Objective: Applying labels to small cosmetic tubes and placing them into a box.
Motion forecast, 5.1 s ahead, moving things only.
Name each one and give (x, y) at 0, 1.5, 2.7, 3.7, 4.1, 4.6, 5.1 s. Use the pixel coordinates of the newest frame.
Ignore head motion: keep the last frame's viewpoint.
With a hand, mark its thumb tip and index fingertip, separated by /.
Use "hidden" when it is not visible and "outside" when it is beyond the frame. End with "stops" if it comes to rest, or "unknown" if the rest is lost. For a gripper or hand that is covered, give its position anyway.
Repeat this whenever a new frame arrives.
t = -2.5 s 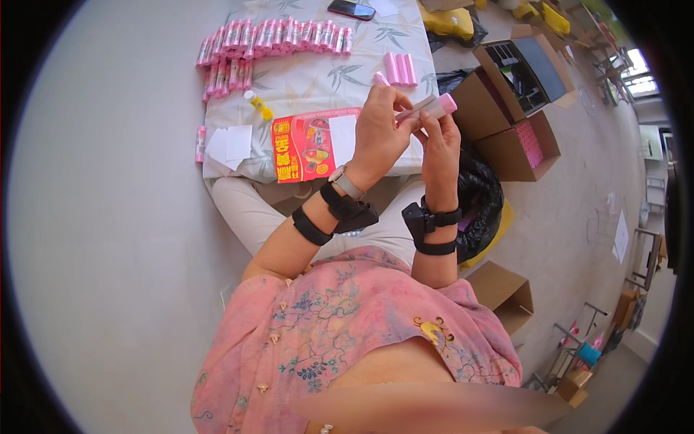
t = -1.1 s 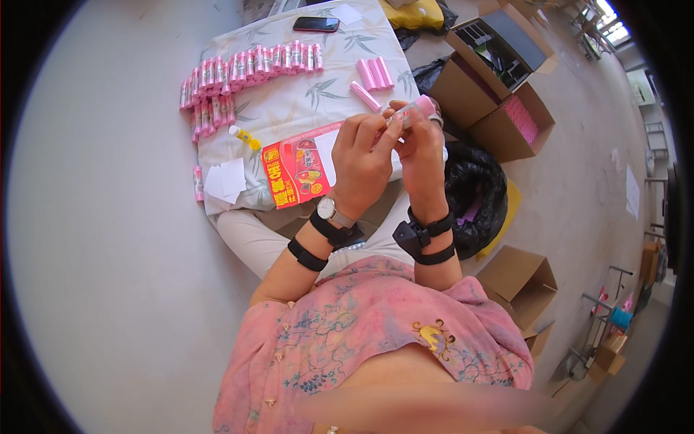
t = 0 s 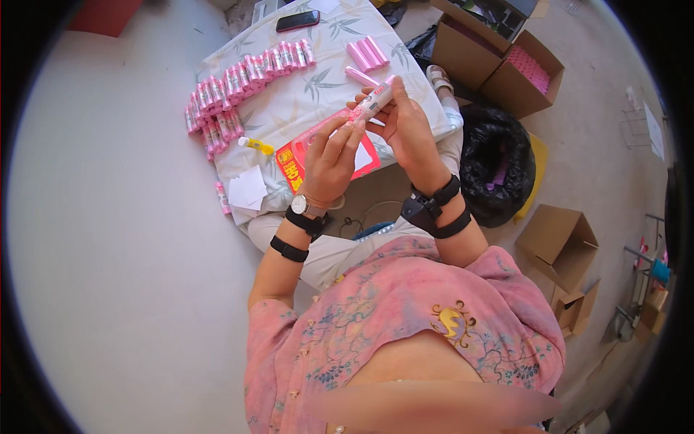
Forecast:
pink cosmetic tube: (372, 102) (331, 103) hidden hidden hidden hidden hidden
pink cosmetic tube: (362, 77) (362, 77) (358, 81) (336, 150) (350, 154) stops
left hand: (351, 138)/(365, 123) (333, 112)/(324, 103) (338, 114)/(328, 104) (349, 161)/(336, 141) (346, 157)/(346, 152) (341, 163)/(335, 154) (347, 166)/(345, 156)
right hand: (399, 80)/(367, 92) (355, 108)/(349, 103) (369, 93)/(367, 82) (351, 146)/(337, 116) (362, 147)/(361, 141) (361, 150)/(363, 146) (368, 149)/(365, 143)

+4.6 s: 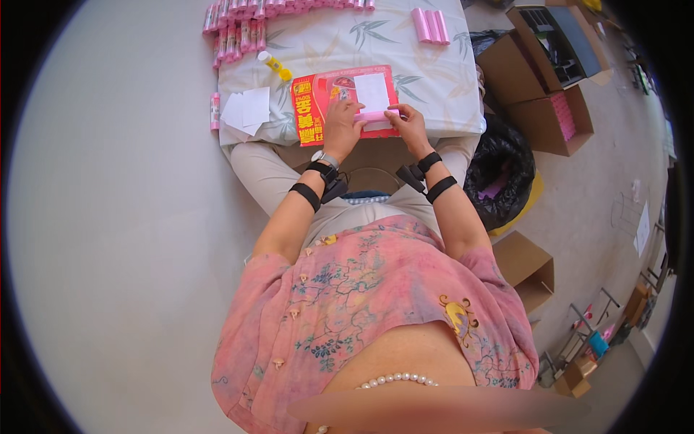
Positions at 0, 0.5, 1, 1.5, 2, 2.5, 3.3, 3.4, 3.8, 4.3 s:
left hand: (360, 117)/(357, 105) (364, 123)/(366, 111) (365, 122)/(367, 109) (370, 128)/(375, 113) (371, 123)/(372, 116) (370, 114)/(366, 104) (369, 116)/(363, 107) (368, 116)/(363, 107) (368, 113)/(364, 111) (373, 127)/(383, 107)

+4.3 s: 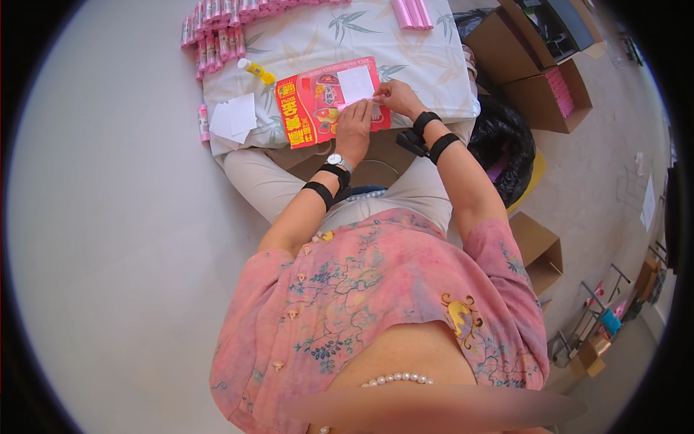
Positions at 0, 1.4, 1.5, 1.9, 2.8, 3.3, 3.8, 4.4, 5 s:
pink cosmetic tube: (361, 103) (314, 61) (299, 56) (346, 33) (434, 52) (443, 59) stops
printed tube label: (365, 109) (326, 58) (311, 48) (331, 18) (432, 35) (439, 40) (437, 39) (448, 39) (450, 44)
left hand: (365, 121)/(372, 101) (319, 64)/(315, 54) (303, 58)/(299, 51) (344, 50)/(332, 25) (436, 87)/(460, 54) (436, 86)/(467, 58) (423, 78)/(461, 53) (433, 65)/(461, 47) (435, 62)/(460, 49)
right hand: (376, 98)/(378, 95) (374, 125)/(372, 106) (371, 115)/(368, 101) (354, 55)/(352, 28) (443, 72)/(448, 43) (449, 78)/(459, 47) (446, 77)/(459, 47) (455, 68)/(461, 42) (455, 71)/(456, 48)

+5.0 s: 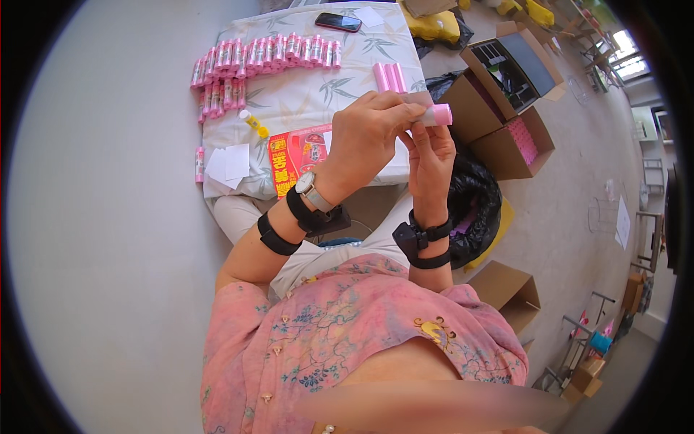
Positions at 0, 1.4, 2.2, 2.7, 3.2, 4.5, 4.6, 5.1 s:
printed tube label: (414, 104) (426, 107) (423, 109) (425, 114) (423, 113) (409, 113) (409, 112) (420, 115)
left hand: (402, 119)/(420, 107) (413, 123)/(433, 110) (412, 118)/(419, 109) (415, 124)/(421, 121) (414, 123)/(418, 118) (396, 114)/(393, 107) (396, 109)/(391, 99) (405, 120)/(411, 109)
right hand: (418, 126)/(419, 108) (430, 125)/(424, 107) (426, 121)/(424, 105) (429, 126)/(423, 113) (428, 124)/(421, 111) (416, 116)/(411, 107) (416, 116)/(412, 106) (472, 125)/(416, 103)

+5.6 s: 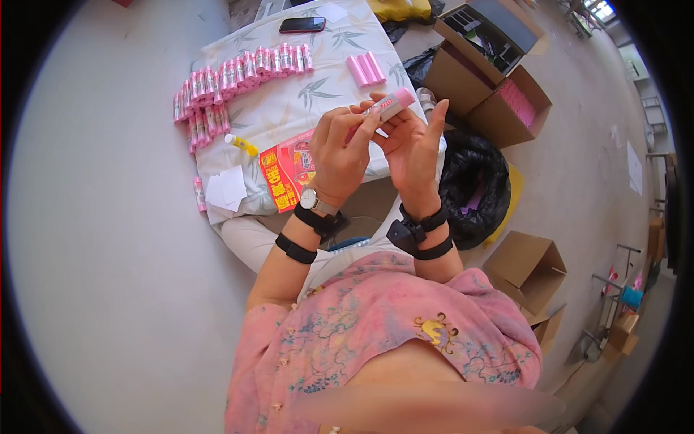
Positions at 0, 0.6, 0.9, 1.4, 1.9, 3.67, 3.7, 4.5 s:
pink cosmetic tube: (383, 110) (379, 117) (379, 115) (373, 115) (367, 114) (333, 153) (333, 153) (350, 137)
printed tube label: (383, 110) (379, 117) (376, 117) (371, 117) (365, 115) (333, 153) (333, 153) (350, 137)
left hand: (365, 129)/(378, 111) (365, 141)/(377, 120) (353, 146)/(369, 127) (348, 147)/(360, 136) (344, 144)/(354, 137) (311, 141)/(300, 116) (312, 141)/(299, 117) (346, 150)/(328, 140)
right hand: (453, 104)/(376, 97) (385, 107)/(369, 107) (392, 103)/(370, 107) (396, 99)/(365, 107) (376, 101)/(360, 105) (355, 159)/(343, 153) (355, 160)/(343, 153) (356, 137)/(351, 116)

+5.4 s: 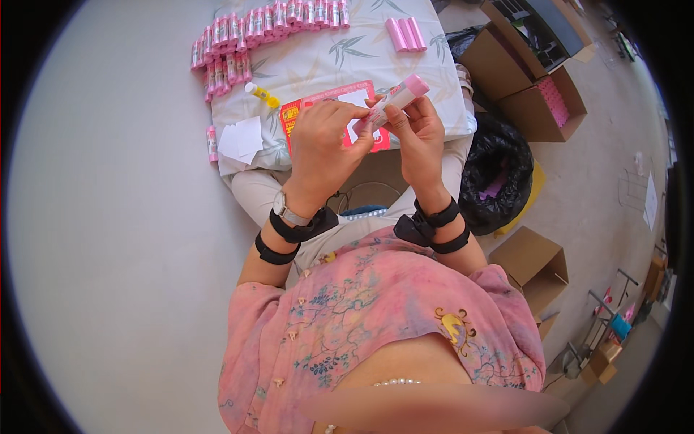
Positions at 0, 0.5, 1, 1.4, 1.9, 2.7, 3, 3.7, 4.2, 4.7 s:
left hand: (365, 127)/(364, 115) (367, 126)/(366, 114) (367, 124)/(368, 115) (368, 124)/(366, 116) (367, 123)/(368, 115) (352, 118)/(350, 105) (366, 118)/(366, 104) (350, 106)/(345, 88) (369, 110)/(375, 101) (381, 115)/(383, 100)
right hand: (391, 107)/(391, 93) (390, 107)/(392, 90) (389, 106)/(393, 90) (393, 106)/(396, 91) (393, 107)/(398, 90) (384, 112)/(385, 91) (385, 111)/(390, 91) (388, 109)/(391, 88) (396, 108)/(397, 87) (408, 99)/(396, 91)

